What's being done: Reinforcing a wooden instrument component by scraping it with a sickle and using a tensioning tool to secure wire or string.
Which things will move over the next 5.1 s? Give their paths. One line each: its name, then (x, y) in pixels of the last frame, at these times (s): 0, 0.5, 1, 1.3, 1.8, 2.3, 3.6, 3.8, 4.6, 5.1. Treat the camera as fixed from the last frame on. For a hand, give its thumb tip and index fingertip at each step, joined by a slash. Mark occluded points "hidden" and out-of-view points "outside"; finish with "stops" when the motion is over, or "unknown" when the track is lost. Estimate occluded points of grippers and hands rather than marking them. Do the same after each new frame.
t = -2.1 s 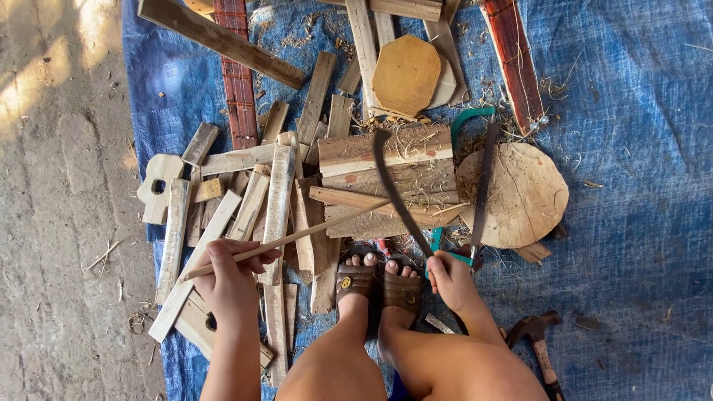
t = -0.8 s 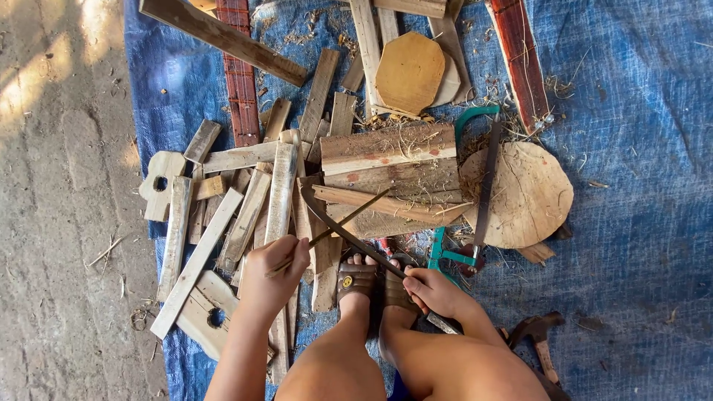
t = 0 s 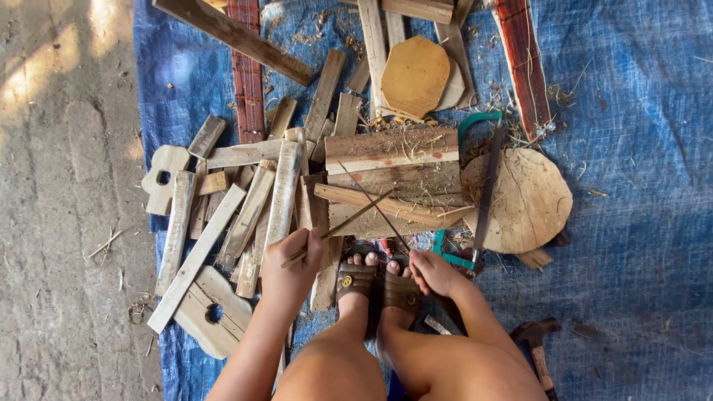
curved dark sickle: (399, 237) (401, 234) (395, 242) (399, 238) (371, 249) (375, 248) (388, 250) (380, 257) (381, 252) (397, 238)
right hand: (413, 249)/(418, 278) (413, 245)/(417, 269) (411, 248)/(416, 273) (412, 250)/(414, 276) (400, 269)/(407, 294) (399, 264)/(405, 288) (408, 270)/(414, 298) (405, 275)/(415, 305) (403, 271)/(412, 301) (411, 251)/(413, 274)

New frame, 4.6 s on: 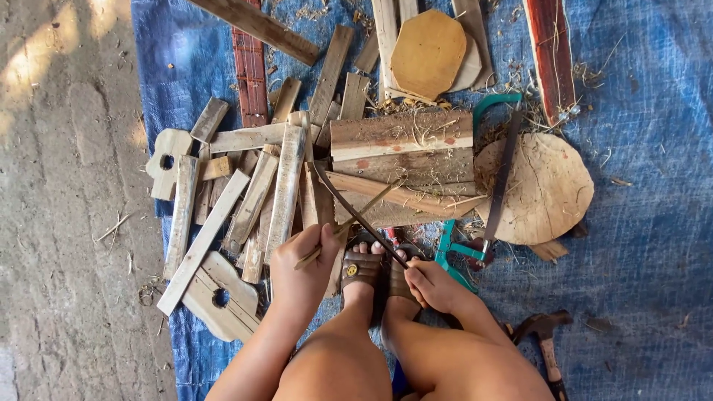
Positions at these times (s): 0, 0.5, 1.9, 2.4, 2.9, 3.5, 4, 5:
thin wooden stick: (346, 225) (348, 223) (348, 227) (366, 226) (361, 227) (353, 231) (316, 239) (338, 229)
curved dark sickle: (387, 245) (404, 230) (391, 227) (419, 218) (403, 229) (415, 223) (415, 222) (406, 230)
left hand: (322, 223)/(316, 261) (323, 223)/(318, 259) (323, 224)/(317, 265) (347, 229)/(335, 265) (342, 225)/(332, 263) (336, 230)/(325, 270) (284, 244)/(296, 266) (328, 247)/(319, 254)
right hand: (409, 265)/(418, 295) (417, 244)/(419, 266) (408, 238)/(415, 263) (425, 226)/(428, 252) (417, 243)/(420, 268) (422, 233)/(425, 256) (422, 234)/(427, 252) (420, 244)/(430, 271)

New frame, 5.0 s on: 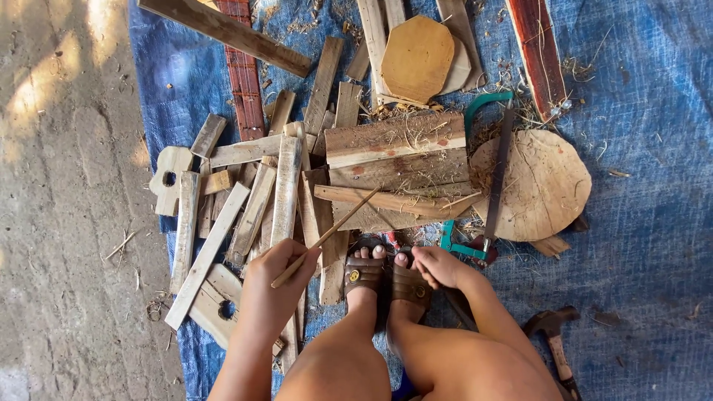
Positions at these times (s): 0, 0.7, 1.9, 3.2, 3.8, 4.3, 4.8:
curved dark sickle: (400, 235) (375, 253) (379, 244) (382, 250) (383, 259) (373, 251) (383, 242)
right hand: (414, 248)/(426, 275) (403, 274)/(421, 295) (400, 265)/(412, 284) (409, 268)/(422, 287) (403, 275)/(418, 295) (400, 273)/(414, 290) (406, 263)/(416, 282)

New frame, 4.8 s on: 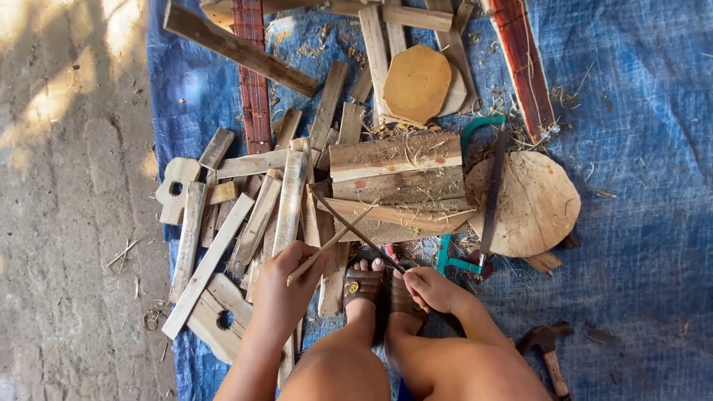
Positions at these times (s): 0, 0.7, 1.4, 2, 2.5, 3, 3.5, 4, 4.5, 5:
thin wooden stick: (333, 241) (333, 248) (325, 250) (323, 252) (326, 260) (303, 259) (298, 269) (304, 271) (294, 273) (291, 249)
curved dark sickle: (381, 254) (407, 245) (406, 247) (401, 253) (396, 258) (406, 253) (419, 249) (410, 244) (429, 240) (448, 234)
left hand: (326, 260)/(318, 261) (330, 264)/(321, 264) (316, 261)/(314, 267) (319, 266)/(319, 261) (344, 248)/(336, 245) (312, 242)/(331, 236) (310, 246)/(328, 238) (313, 249)/(329, 240) (304, 251)/(325, 244) (272, 232)/(309, 235)
right hand: (403, 274)/(413, 294) (418, 258)/(425, 275) (416, 258)/(422, 276) (411, 265)/(413, 285) (412, 271)/(417, 293) (421, 266)/(424, 287) (427, 256)/(431, 279) (418, 250)/(423, 273) (432, 248)/(438, 266) (442, 237)/(456, 246)

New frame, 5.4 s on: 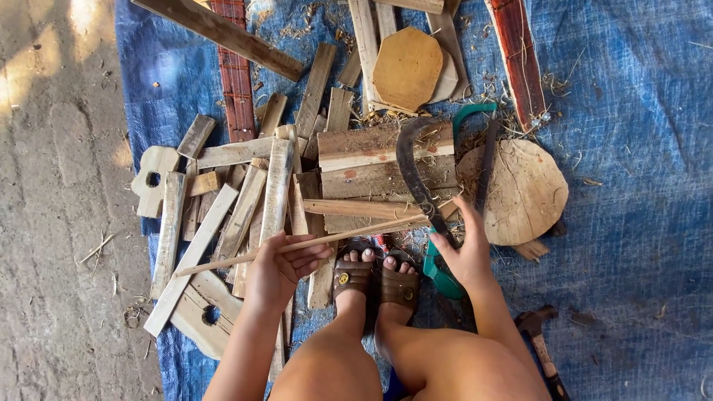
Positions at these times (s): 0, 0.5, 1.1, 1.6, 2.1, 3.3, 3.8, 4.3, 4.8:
thin wooden stick: (301, 245) (313, 246) (319, 240) (335, 256) (341, 261) (350, 252) (347, 249) (344, 250) (350, 252)
left hand: (278, 234)/(313, 236) (287, 232)/(320, 238) (289, 229)/(323, 235) (309, 237)/(341, 244) (312, 239)/(338, 250) (323, 227)/(352, 240) stops
right hand: (430, 231)/(458, 194) (446, 233)/(443, 230) (449, 247)/(462, 210) (449, 261)/(444, 254) (471, 281)/(448, 272) (444, 267)/(454, 274) (443, 262)/(443, 269) (452, 262)/(441, 266) (446, 268)/(445, 279)

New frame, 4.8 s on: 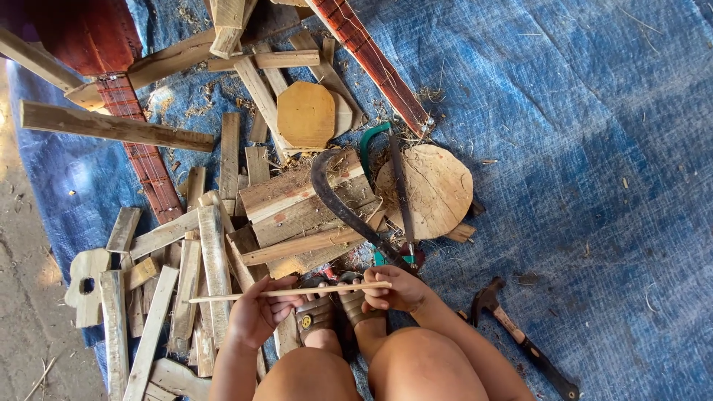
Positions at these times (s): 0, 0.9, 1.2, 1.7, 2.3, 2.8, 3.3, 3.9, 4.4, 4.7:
thin wooden stick: (290, 292) (292, 288) (250, 289) (280, 288) (287, 288) (278, 291) (291, 288) (298, 289) (251, 281) (244, 282)
left hand: (263, 279)/(292, 280) (268, 278)/(291, 277) (223, 287)/(247, 281) (246, 284)/(278, 284) (251, 282)/(283, 285) (243, 285)/(273, 287) (260, 284)/(288, 287) (269, 285)/(304, 287) (231, 280)/(254, 274) (226, 280)/(245, 270)
right hand: (376, 275)/(380, 286) (382, 257)/(382, 266) (406, 243)/(412, 255) (364, 251)/(370, 244) (364, 262)/(366, 273) (364, 267)/(366, 253) (362, 253)/(361, 252) (372, 249)/(376, 252) (409, 245)/(409, 241) (385, 258)/(395, 244)

